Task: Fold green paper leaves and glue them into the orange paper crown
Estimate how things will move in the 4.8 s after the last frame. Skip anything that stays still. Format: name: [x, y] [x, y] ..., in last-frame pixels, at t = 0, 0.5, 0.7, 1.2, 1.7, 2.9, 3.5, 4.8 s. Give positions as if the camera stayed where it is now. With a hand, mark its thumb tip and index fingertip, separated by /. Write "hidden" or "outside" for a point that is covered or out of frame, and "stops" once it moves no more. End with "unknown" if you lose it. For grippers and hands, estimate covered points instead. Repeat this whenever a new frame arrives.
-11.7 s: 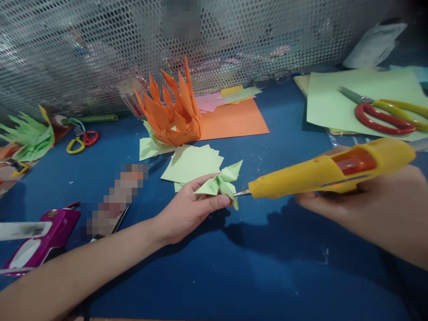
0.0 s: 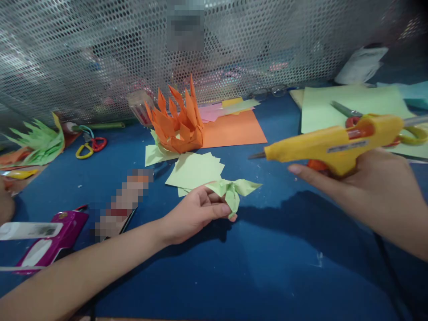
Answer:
yellow hot glue gun: [344, 144] [295, 153] [299, 158] stops
folded green paper leaf: [231, 190] [225, 187] [217, 184] [217, 192] [222, 200] [241, 178] [250, 174] [238, 176]
orange paper crown: [177, 125] [177, 125] [177, 125] [177, 125] [177, 125] [182, 127] [199, 139] [206, 142]
left hand: [239, 209]/[232, 203] [232, 206]/[217, 205] [229, 205]/[211, 207] [230, 218]/[214, 217] [246, 210]/[232, 214] [172, 123]/[168, 126] [226, 158]/[223, 144] [230, 172]/[235, 150]
right hand: [292, 167]/[320, 178] [287, 159]/[329, 174] [274, 182]/[293, 183] [229, 224]/[241, 226] [242, 224]/[246, 219] [249, 167]/[255, 172] [251, 159]/[250, 159] [241, 174]/[260, 173]

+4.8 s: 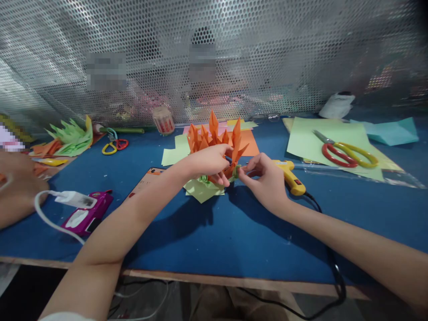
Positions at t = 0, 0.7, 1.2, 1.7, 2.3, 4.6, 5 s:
folded green paper leaf: [235, 172] [236, 173] [235, 172] [234, 172] [233, 174] [234, 181] [235, 182]
right hand: [237, 171]/[250, 171] [237, 171]/[250, 173] [237, 171]/[251, 171] [236, 172]/[245, 170] [232, 183]/[237, 174] [238, 178]/[242, 183] [238, 179]/[244, 185]

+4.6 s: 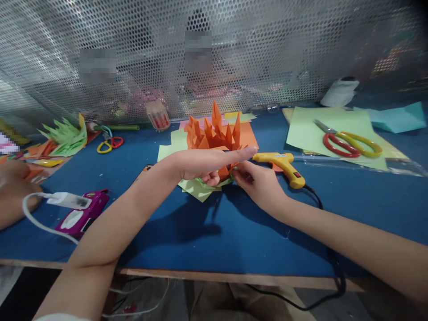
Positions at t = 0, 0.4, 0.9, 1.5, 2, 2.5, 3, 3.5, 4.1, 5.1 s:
folded green paper leaf: [231, 177] [231, 177] [231, 170] [230, 171] [215, 160] hidden hidden hidden hidden hidden
orange paper crown: hidden [214, 143] [215, 142] [215, 141] [212, 137] [195, 123] [182, 131] stops
light green paper square: [200, 188] [200, 188] [200, 188] [200, 188] [200, 188] [200, 188] [200, 188] [201, 176] [216, 204] [218, 208]
right hand: [234, 173]/[238, 178] [234, 175]/[240, 180] [229, 178]/[236, 175] [231, 178]/[236, 175] [229, 175]/[231, 171] [224, 179]/[228, 178] [225, 184]/[220, 178] [217, 212]/[204, 193] [238, 193]/[226, 203] [239, 205]/[235, 212]

